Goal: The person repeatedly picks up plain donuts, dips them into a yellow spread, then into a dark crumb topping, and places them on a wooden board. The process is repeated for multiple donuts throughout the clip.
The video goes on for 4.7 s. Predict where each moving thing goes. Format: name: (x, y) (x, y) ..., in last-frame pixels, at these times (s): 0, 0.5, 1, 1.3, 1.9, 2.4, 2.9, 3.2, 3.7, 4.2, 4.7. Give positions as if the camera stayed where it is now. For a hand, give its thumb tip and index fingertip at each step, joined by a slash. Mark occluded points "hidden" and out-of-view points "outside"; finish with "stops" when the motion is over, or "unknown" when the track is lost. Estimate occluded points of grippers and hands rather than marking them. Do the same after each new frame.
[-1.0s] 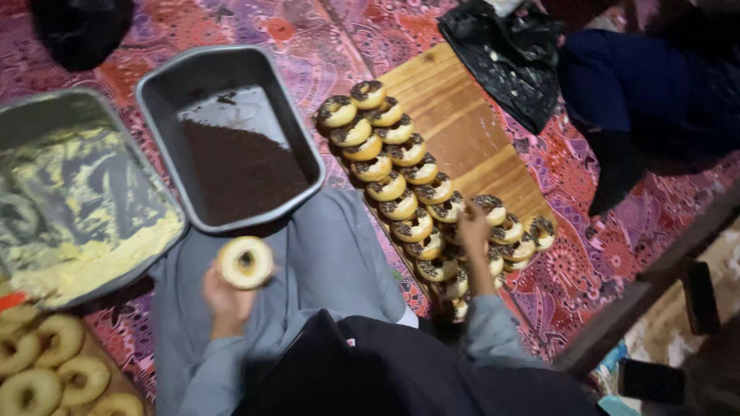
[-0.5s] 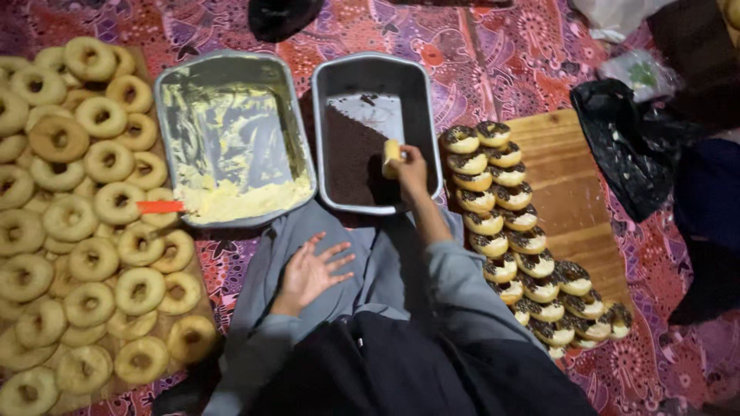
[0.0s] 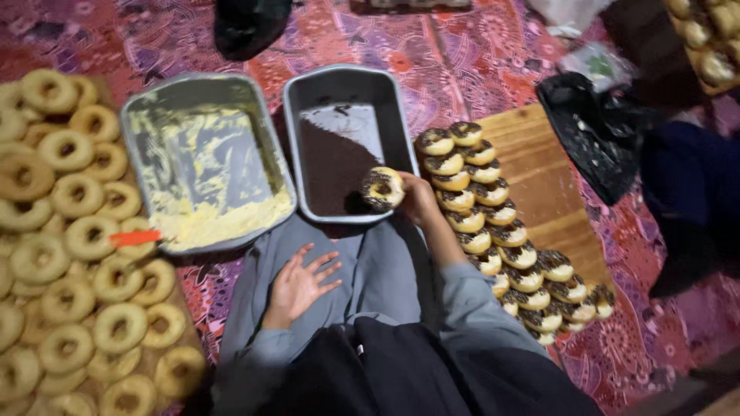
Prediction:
ring donut: (383, 188) (551, 250) (545, 242) stops
ring donut: (180, 371) (180, 371) (180, 371) (180, 371) (180, 371) (180, 371) (180, 371) (166, 351) (217, 325) (246, 280) (207, 250)
ring donut: (128, 399) (128, 399) (128, 399) (128, 399) (128, 399) (128, 399) (128, 399) (128, 399) (202, 330) (235, 288) (215, 270)
left hand: (293, 256)/(313, 247) (281, 253)/(302, 243) (279, 252)/(298, 242) (282, 250)/(298, 241) (282, 253)/(298, 241) (280, 258)/(294, 246) (179, 340)/(131, 381) (177, 338)/(160, 352) (234, 314)/(210, 325) (238, 271)/(239, 261) (202, 263)/(218, 240)
right hand: (399, 187)/(386, 175) (556, 259)/(558, 248) (548, 248)/(550, 240) (533, 279)/(558, 246) (527, 268)/(559, 231) (529, 253)/(559, 219) (470, 214)/(488, 195) (419, 205)/(421, 184) (336, 246)/(325, 225) (283, 272)/(267, 252) (247, 245)/(237, 232)

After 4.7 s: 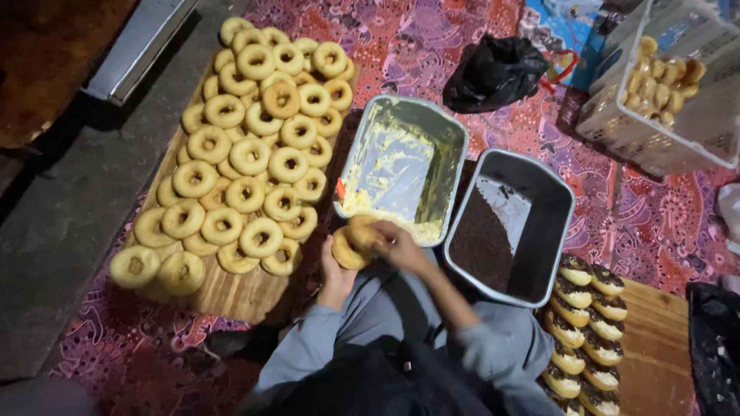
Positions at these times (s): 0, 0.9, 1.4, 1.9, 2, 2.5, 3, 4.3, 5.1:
ring donut: (365, 233) (365, 255) (406, 252) (459, 259) (500, 244) (514, 270) outside outside outside
ring donut: (348, 250) (354, 260) (376, 267) (398, 261) (406, 274) (412, 294) (407, 285) (476, 255) (650, 406)
left hand: (326, 234)/(347, 226) (336, 233)/(360, 228) (358, 244)/(381, 238) (374, 244)/(397, 242) (381, 257)/(403, 256) (389, 272)/(409, 276) (383, 262)/(404, 267) (407, 272)/(424, 276) (395, 261)/(414, 267)
right hand: (372, 246)/(370, 231) (378, 266)/(374, 248) (393, 270)/(393, 251) (454, 274)/(454, 249) (487, 246)/(487, 231) (519, 276)/(512, 262) outside (464, 251)/(463, 243) outside/(674, 414)

